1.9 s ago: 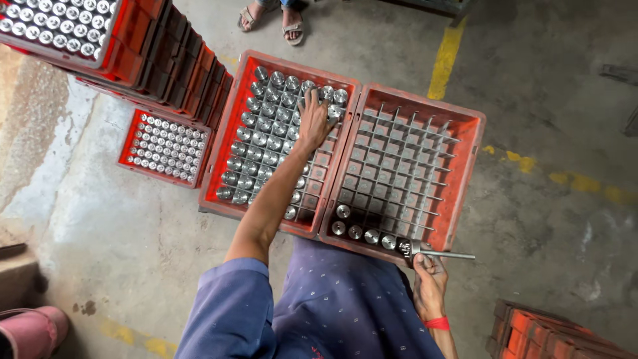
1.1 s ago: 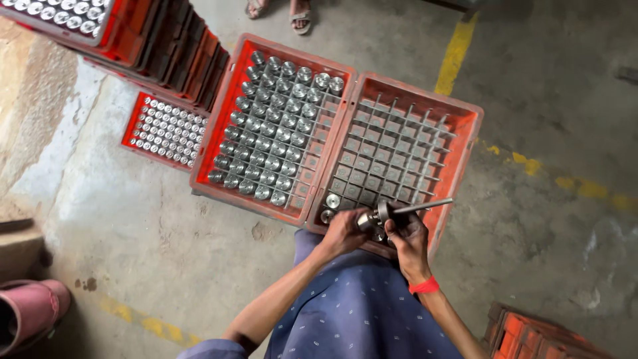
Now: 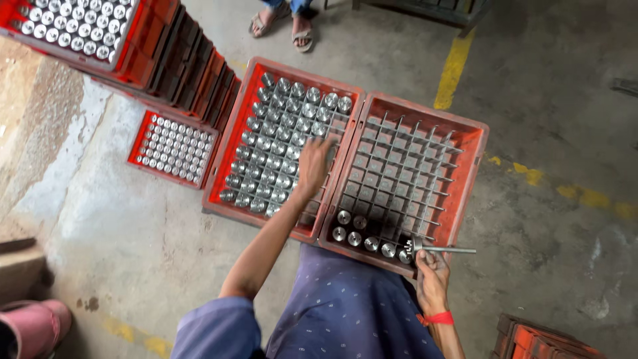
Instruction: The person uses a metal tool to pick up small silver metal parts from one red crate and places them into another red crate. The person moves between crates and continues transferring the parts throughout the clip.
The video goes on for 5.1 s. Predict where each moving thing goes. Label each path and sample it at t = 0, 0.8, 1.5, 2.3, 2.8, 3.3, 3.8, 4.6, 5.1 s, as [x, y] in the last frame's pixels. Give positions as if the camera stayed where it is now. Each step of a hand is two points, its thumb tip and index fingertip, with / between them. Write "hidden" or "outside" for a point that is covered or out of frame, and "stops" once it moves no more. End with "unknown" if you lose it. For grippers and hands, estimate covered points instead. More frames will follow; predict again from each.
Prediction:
metal gauge tool with long rod handle: [429, 248] [427, 260] [407, 238] [427, 245] [412, 244] [419, 237] [445, 240] [420, 240] [401, 233]
silver cylindrical metal part: [345, 103] [340, 114] [381, 247] [375, 228] stops
silver cylindrical metal part: [295, 201] [295, 201] [295, 201] [295, 201] [279, 196] [385, 248] [392, 250] [391, 233] [391, 233]
silver cylindrical metal part: [290, 216] [290, 216] [290, 216] [290, 216] [290, 216] [290, 216] [290, 216] [291, 215] [293, 188]
left hand: [335, 150]/[336, 143] [348, 126]/[331, 109] [385, 255]/[381, 238] [311, 219]/[309, 203] [291, 209]/[282, 189] [387, 257]/[387, 243] [397, 264]/[395, 238] [295, 219]/[287, 210] [319, 194]/[314, 194]
right hand: [419, 253]/[423, 243] [416, 264]/[420, 253] [390, 252]/[393, 232] [414, 251]/[419, 238] [400, 251]/[404, 237] [403, 251]/[407, 234] [433, 254]/[435, 237] [410, 250]/[413, 240] [390, 245]/[393, 230]

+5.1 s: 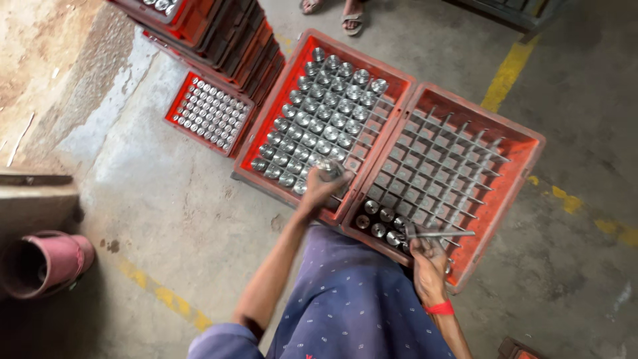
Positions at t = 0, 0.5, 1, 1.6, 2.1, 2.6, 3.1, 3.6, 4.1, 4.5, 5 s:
metal gauge tool with long rod handle: [425, 233] [439, 248] [482, 254] [446, 247] [421, 224] [427, 239] [499, 256] [465, 253] [431, 240] [433, 231] [463, 237]
silver cylindrical metal part: [327, 169] [412, 252] [430, 239] hidden hidden hidden [433, 239] stops
silver cylindrical metal part: [338, 155] [338, 155] [338, 155] [332, 167] [343, 179] [402, 246] [443, 246] [447, 248] stops
silver cylindrical metal part: [345, 141] [345, 141] [345, 141] [345, 141] [345, 141] [345, 141] [345, 141] [345, 141] [325, 150] [397, 234] [387, 216]
left hand: [349, 179]/[344, 179] [413, 264]/[416, 243] [411, 250]/[434, 240] [331, 177]/[326, 158] [357, 193]/[354, 179] [404, 260]/[407, 238] [424, 260]/[451, 251] [339, 166]/[333, 149] [340, 165]/[338, 153] [395, 245]/[399, 228] [387, 229]/[385, 205]
right hand: [412, 244]/[417, 229] [424, 257]/[430, 238] [466, 263]/[473, 248] [434, 253]/[441, 245] [409, 236]/[415, 218] [415, 252]/[419, 234] [482, 260]/[490, 250] [453, 256]/[459, 250] [417, 247]/[424, 233] [415, 242]/[422, 226] [447, 246]/[453, 234]

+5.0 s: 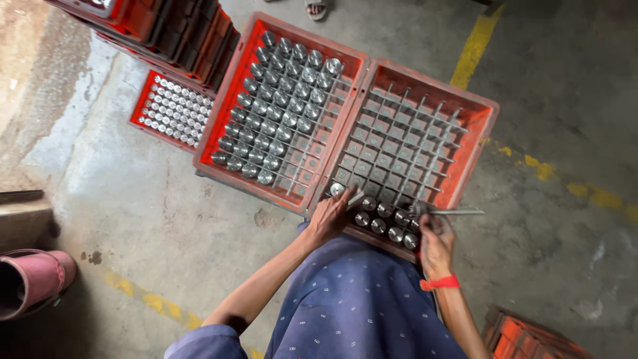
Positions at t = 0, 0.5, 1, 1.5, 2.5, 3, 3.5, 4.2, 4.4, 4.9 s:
metal gauge tool with long rod handle: [435, 211] [420, 224] [405, 220] [397, 202] [434, 209] [417, 221] [410, 225] [399, 218] [417, 218] [410, 228]
silver cylindrical metal part: [355, 197] [345, 175] stops
silver cylindrical metal part: [305, 126] [305, 126] [302, 129] [357, 208] [361, 192] [360, 181] stops
silver cylindrical metal part: [312, 112] [312, 112] [312, 112] [312, 112] [312, 112] [312, 112] [302, 114] [374, 231] [381, 228] [387, 232]
left hand: [358, 212]/[356, 187] [310, 158]/[314, 150] [315, 140]/[303, 123] [361, 217]/[356, 205] [357, 210]/[362, 186] [318, 136]/[318, 125] [310, 129]/[312, 120] [381, 243]/[381, 228] [383, 241]/[387, 224] [387, 246]/[389, 227]
right hand: [420, 222]/[425, 210] [408, 230]/[414, 218] [393, 227]/[399, 216] [383, 217]/[388, 204] [418, 219]/[425, 209] [407, 227]/[410, 220] [399, 229]/[403, 220] [386, 229]/[391, 212] [401, 229]/[407, 214] [396, 240]/[402, 222]

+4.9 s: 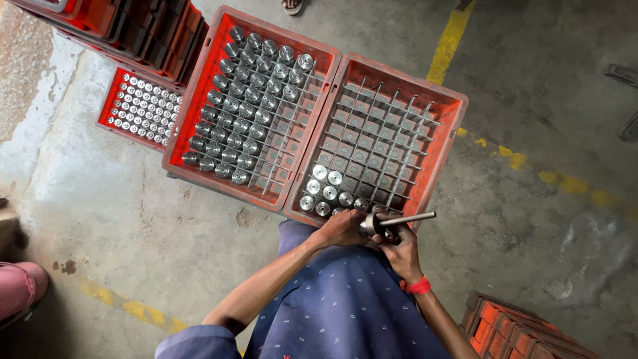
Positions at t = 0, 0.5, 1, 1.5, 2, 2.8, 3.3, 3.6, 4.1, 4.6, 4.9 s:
metal gauge tool with long rod handle: [387, 221] [423, 211] [401, 223] [396, 231] [384, 202] [423, 216] [407, 229] [399, 234] [383, 205] [390, 216] [422, 214]
silver cylindrical metal part: [365, 226] [354, 187] stops
silver cylindrical metal part: [291, 93] [291, 93] [291, 93] [290, 95] [342, 207] [366, 192] stops
silver cylindrical metal part: [297, 77] [297, 77] [297, 77] [297, 77] [297, 77] [297, 77] [297, 77] [300, 76] [336, 193] [361, 225] [387, 216]
left hand: [367, 241]/[368, 221] [347, 201]/[354, 184] [302, 126]/[304, 121] [300, 107]/[290, 87] [345, 218]/[347, 201] [354, 209]/[373, 194] [305, 95]/[300, 79] [307, 88]/[299, 67] [345, 201]/[345, 188] [367, 240]/[368, 217] [388, 229]/[393, 202]
right hand: [374, 234]/[379, 216] [408, 221]/[415, 209] [389, 228]/[395, 217] [384, 234]/[390, 223] [370, 218]/[375, 202] [409, 223]/[415, 215] [394, 233]/[399, 224] [389, 238]/[395, 227] [369, 218]/[376, 206] [378, 228]/[381, 212] [410, 223]/[415, 215]

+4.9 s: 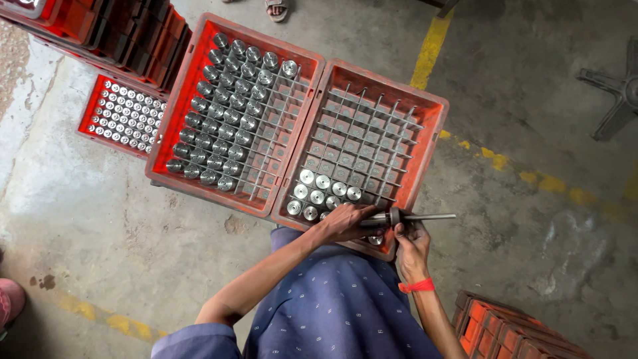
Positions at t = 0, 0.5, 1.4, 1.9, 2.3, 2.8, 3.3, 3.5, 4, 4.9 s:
metal gauge tool with long rod handle: [409, 216] [428, 225] [395, 245] [367, 212] [403, 211] [432, 225] [401, 213] [383, 207] [357, 200] [393, 217]
silver cylindrical metal part: [374, 219] [371, 199] stops
silver cylindrical metal part: [289, 69] [289, 69] [276, 87] [337, 219] [356, 222] [387, 206] stops
silver cylindrical metal part: [231, 168] [231, 168] [231, 168] [231, 168] [231, 168] [231, 168] [231, 168] [234, 169] [294, 192] [339, 220]
left hand: [375, 233]/[380, 205] [348, 202]/[361, 192] [290, 110]/[287, 101] [343, 230]/[342, 216] [357, 235]/[359, 208] [357, 222]/[369, 210] [237, 180]/[227, 162] [246, 175]/[235, 165] [306, 200]/[305, 185] [341, 231]/[340, 206]
right hand: [398, 226]/[402, 217] [415, 230]/[421, 219] [383, 248]/[389, 238] [355, 224]/[361, 209] [392, 221]/[396, 210] [420, 230]/[425, 223] [392, 220]/[396, 213] [375, 213]/[378, 206] [348, 216]/[352, 199] [381, 227]/[385, 216]

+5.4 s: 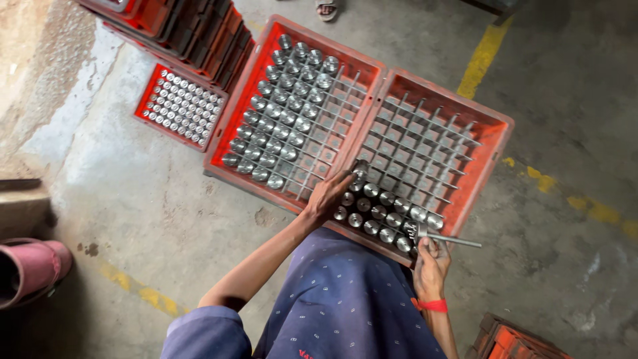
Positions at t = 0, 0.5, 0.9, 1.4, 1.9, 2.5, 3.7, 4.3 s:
metal gauge tool with long rod handle: [436, 235] [412, 219] [400, 220] [408, 231] [458, 232] [433, 238] [410, 233] [440, 235]
silver cylindrical metal part: [275, 182] [282, 180] [283, 160] [381, 235] [375, 162] [369, 153] stops
silver cylindrical metal part: [289, 153] [289, 153] [289, 153] [289, 153] [289, 153] [289, 153] [382, 237] [370, 134]
left hand: [342, 190]/[353, 176] [286, 187]/[278, 179] [303, 171]/[301, 166] [383, 248]/[387, 228] [362, 176]/[371, 151] [297, 162]/[293, 146] [385, 252]/[387, 227] [362, 147]/[374, 135]
right hand: [422, 240]/[429, 231] [402, 227]/[407, 222] [388, 229]/[393, 217] [395, 243]/[401, 225] [438, 241]/[448, 231] [419, 240]/[424, 235] [399, 244]/[404, 228] [427, 243]/[434, 237]

